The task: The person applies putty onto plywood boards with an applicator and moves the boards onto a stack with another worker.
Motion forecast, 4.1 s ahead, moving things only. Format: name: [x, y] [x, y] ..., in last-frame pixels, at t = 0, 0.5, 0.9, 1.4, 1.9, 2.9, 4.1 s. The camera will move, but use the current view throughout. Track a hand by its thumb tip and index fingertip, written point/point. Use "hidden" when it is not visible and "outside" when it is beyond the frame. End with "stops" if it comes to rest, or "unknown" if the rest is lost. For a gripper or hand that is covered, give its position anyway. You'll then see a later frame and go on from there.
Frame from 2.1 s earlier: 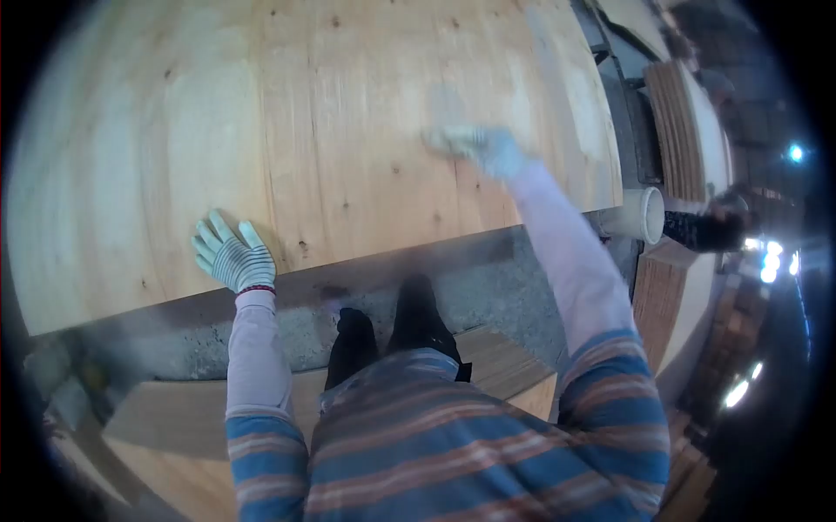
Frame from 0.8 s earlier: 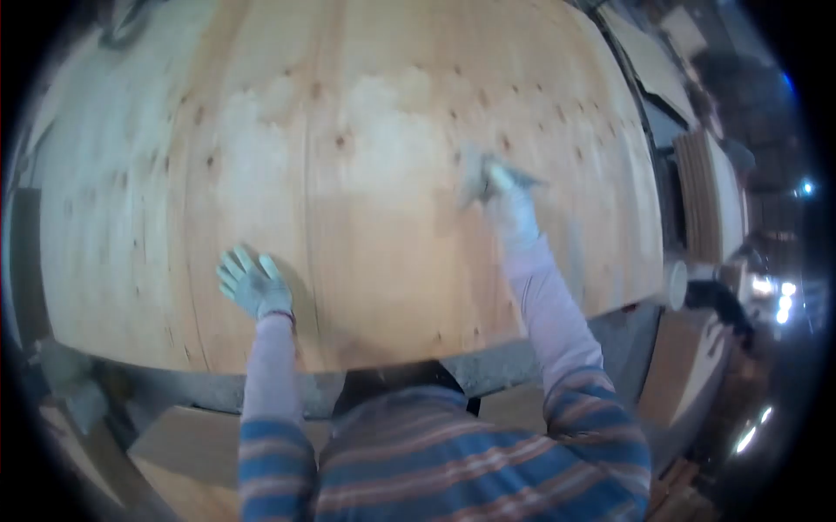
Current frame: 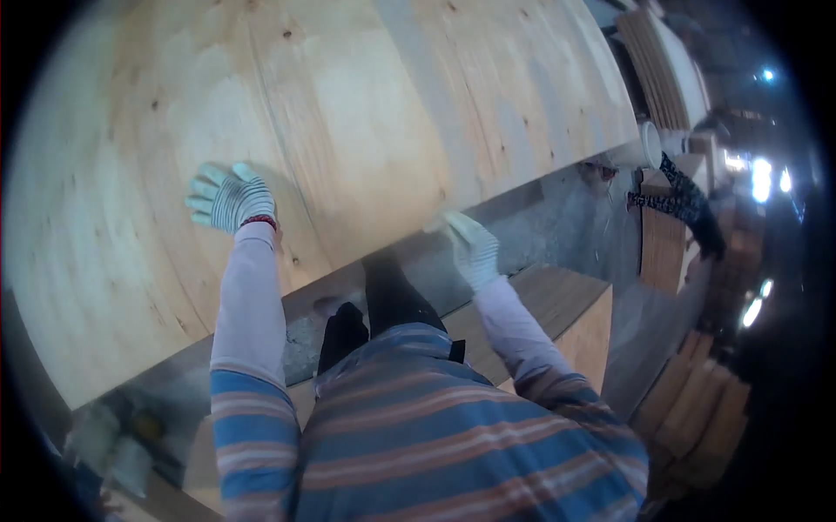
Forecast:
putty applicator (scraper): [441, 224] [434, 189] [379, 195] [329, 278] [266, 315] [121, 80] [127, 302]
left hand: [234, 170]/[201, 170] [168, 249]/[144, 240] [140, 285]/[118, 274] [135, 290]/[113, 278] [120, 307]/[100, 299] [72, 301]/[58, 298] [70, 370]/[60, 364]
right hand: [452, 228]/[451, 214] [439, 191]/[433, 180] [382, 187]/[379, 174] [333, 271]/[331, 257] [269, 316]/[267, 301] [121, 59]/[121, 58] [124, 305]/[129, 294]

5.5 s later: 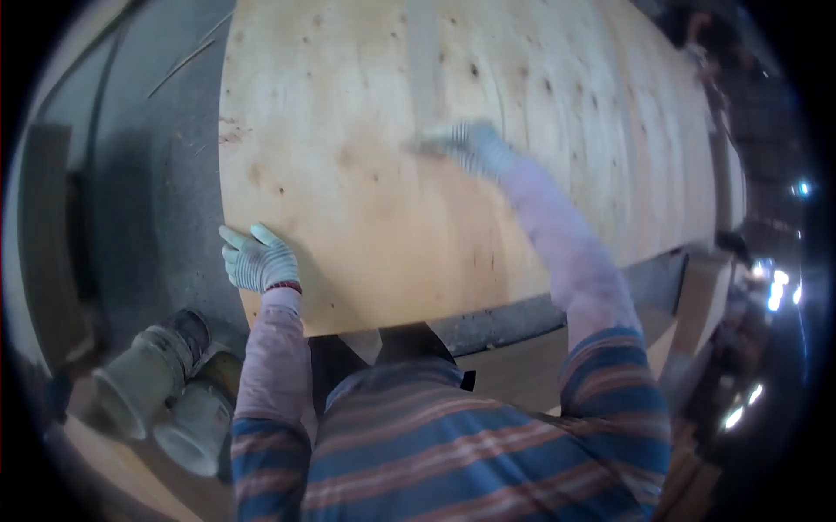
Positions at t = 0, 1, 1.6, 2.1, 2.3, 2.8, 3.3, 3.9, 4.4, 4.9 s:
putty applicator (scraper): [428, 145] [415, 327] [368, 502] [467, 511] [470, 509] [485, 477] [547, 449] [570, 451] [617, 378] [652, 405]
left hand: [255, 227]/[220, 230] [275, 259]/[286, 242] [515, 413]/[541, 404] [517, 439]/[528, 438] [522, 441]/[533, 439] [520, 438]/[532, 436] [577, 420]/[580, 421] [617, 379]/[624, 376] [614, 381]/[619, 380] [664, 337]/[668, 336]
right hand: [438, 134]/[423, 135] [407, 339]/[404, 328] [372, 506]/[377, 501] [463, 516]/[467, 512] [466, 515]/[470, 513] [483, 476]/[486, 476] [545, 454]/[544, 452] [572, 452]/[568, 450] [617, 378]/[616, 383] [651, 409]/[651, 408]

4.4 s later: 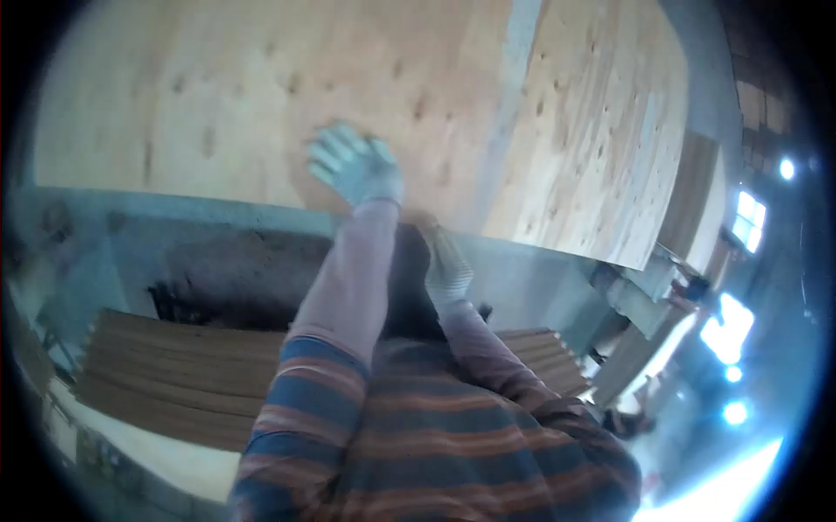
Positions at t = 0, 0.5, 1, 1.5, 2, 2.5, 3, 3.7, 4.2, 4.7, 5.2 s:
putty applicator (scraper): [428, 232] outside outside [105, 202] hidden hidden hidden [31, 253] hidden [26, 307] hidden
left hand: [378, 147]/[347, 126] [98, 149]/[85, 144] [95, 148]/[82, 143] [95, 151]/[92, 129] [35, 151]/[38, 151] [34, 149]/[37, 149] [37, 248]/[42, 249] unknown
right hand: [441, 251]/[440, 229] outside outside [103, 206]/[106, 183] unknown

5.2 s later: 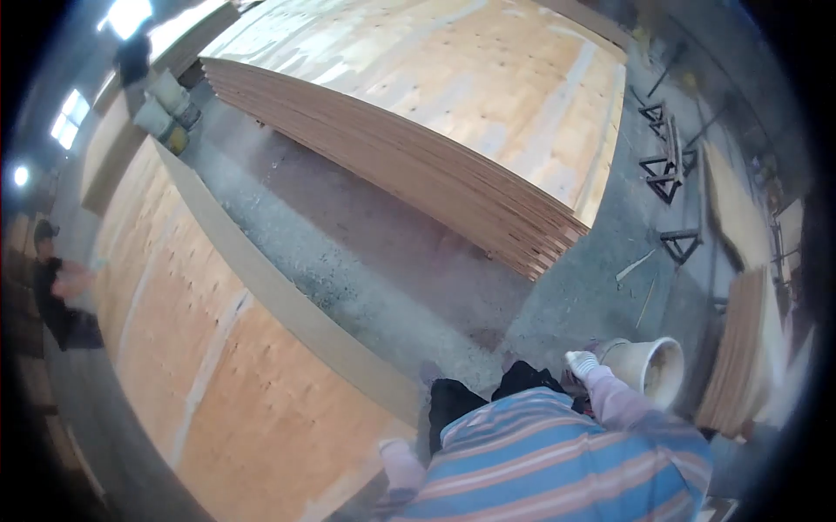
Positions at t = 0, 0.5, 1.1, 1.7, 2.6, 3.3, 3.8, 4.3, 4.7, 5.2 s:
knotty reddish plywood board: [202, 359] [194, 337] [179, 336] [194, 369] [188, 398] [195, 368] [168, 394] [140, 283] [446, 88] [485, 148]
left hand: [383, 437]/[394, 433] [391, 445]/[403, 439] [441, 358]/[451, 351] [452, 470]/[452, 471] [332, 500]/[327, 486] [325, 510]/[325, 494] outside [404, 345]/[404, 335] [499, 325]/[508, 331] [513, 300]/[512, 302]
right hand: [570, 360]/[571, 362] [517, 302]/[520, 313] [413, 319]/[420, 338] [416, 305]/[433, 306] [412, 245]/[441, 247] [483, 239]/[491, 224] [447, 353]/[449, 357] [479, 338]/[465, 359] [505, 319]/[482, 334] [535, 351]/[514, 363]

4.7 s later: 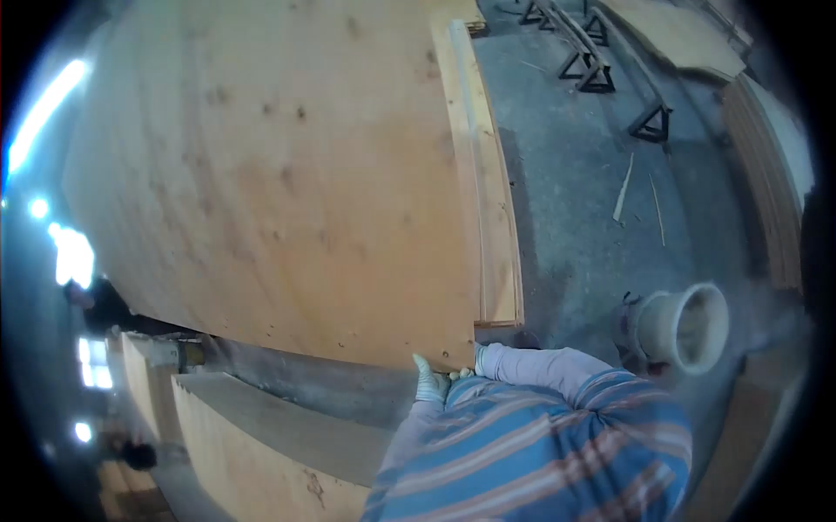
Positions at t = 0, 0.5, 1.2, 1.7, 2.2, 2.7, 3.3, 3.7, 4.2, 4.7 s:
putty applicator (scraper): hidden hidden hidden [684, 356] [672, 355] [714, 324] [434, 270] [411, 307] [339, 264] [306, 280]
knotty reddish plywood board: [248, 176] [323, 187] [327, 170] [294, 210] stops
left hand: [412, 355]/[444, 346] [414, 321]/[430, 315] [412, 314]/[417, 320] [531, 418]/[527, 415] [555, 433]/[542, 433] [443, 406]/[426, 402] [353, 291]/[332, 280] [352, 291]/[334, 277] [273, 283]/[264, 273] [253, 259]/[245, 250]
right hand: [442, 331]/[430, 357] [499, 342]/[482, 367] [612, 336]/[601, 346] [686, 364]/[683, 361] [664, 364]/[663, 361] [711, 323]/[704, 316] [434, 262]/[432, 256] [416, 310]/[410, 303] [338, 255]/[339, 244] [303, 273]/[310, 269]

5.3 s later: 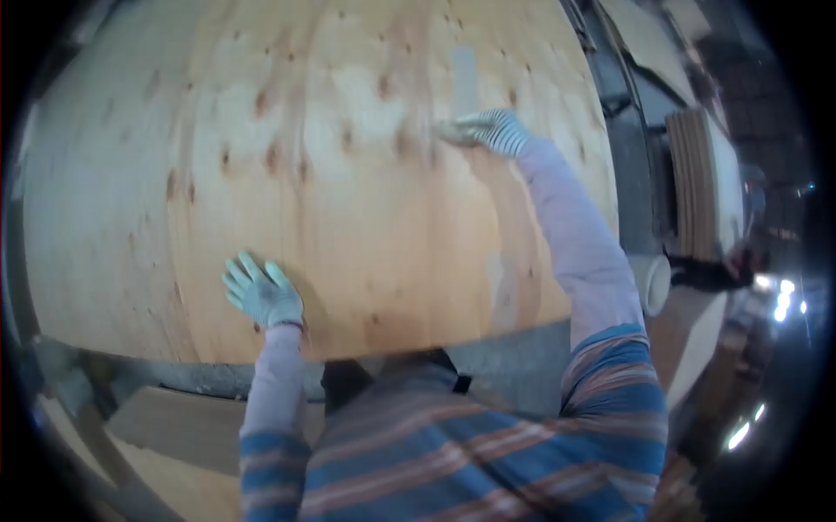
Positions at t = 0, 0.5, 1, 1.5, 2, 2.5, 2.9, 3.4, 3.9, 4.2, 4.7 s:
putty applicator (scraper): [456, 132] [378, 367] [160, 104] [141, 286] [99, 277] [165, 55] [69, 125] [72, 140] [54, 292] [62, 345] [50, 319]
left hand: [267, 265]/[240, 254] [281, 276]/[260, 248] [109, 303]/[97, 295] [111, 301]/[98, 295] [75, 256]/[69, 245] [64, 259]/[57, 248] [63, 258]/[57, 248] [44, 257]/[38, 253] [43, 256]/[38, 252] [46, 298]/[41, 286] [41, 314]/[36, 307]
right hand: [466, 135]/[455, 126] [379, 369]/[384, 352] [159, 93]/[160, 89] [142, 288]/[141, 283] [97, 273]/[97, 263] [160, 54]/[171, 52] [67, 128]/[71, 123] [71, 130]/[72, 130] [55, 293]/[53, 286] [63, 349]/[62, 342] [50, 324]/[51, 317]

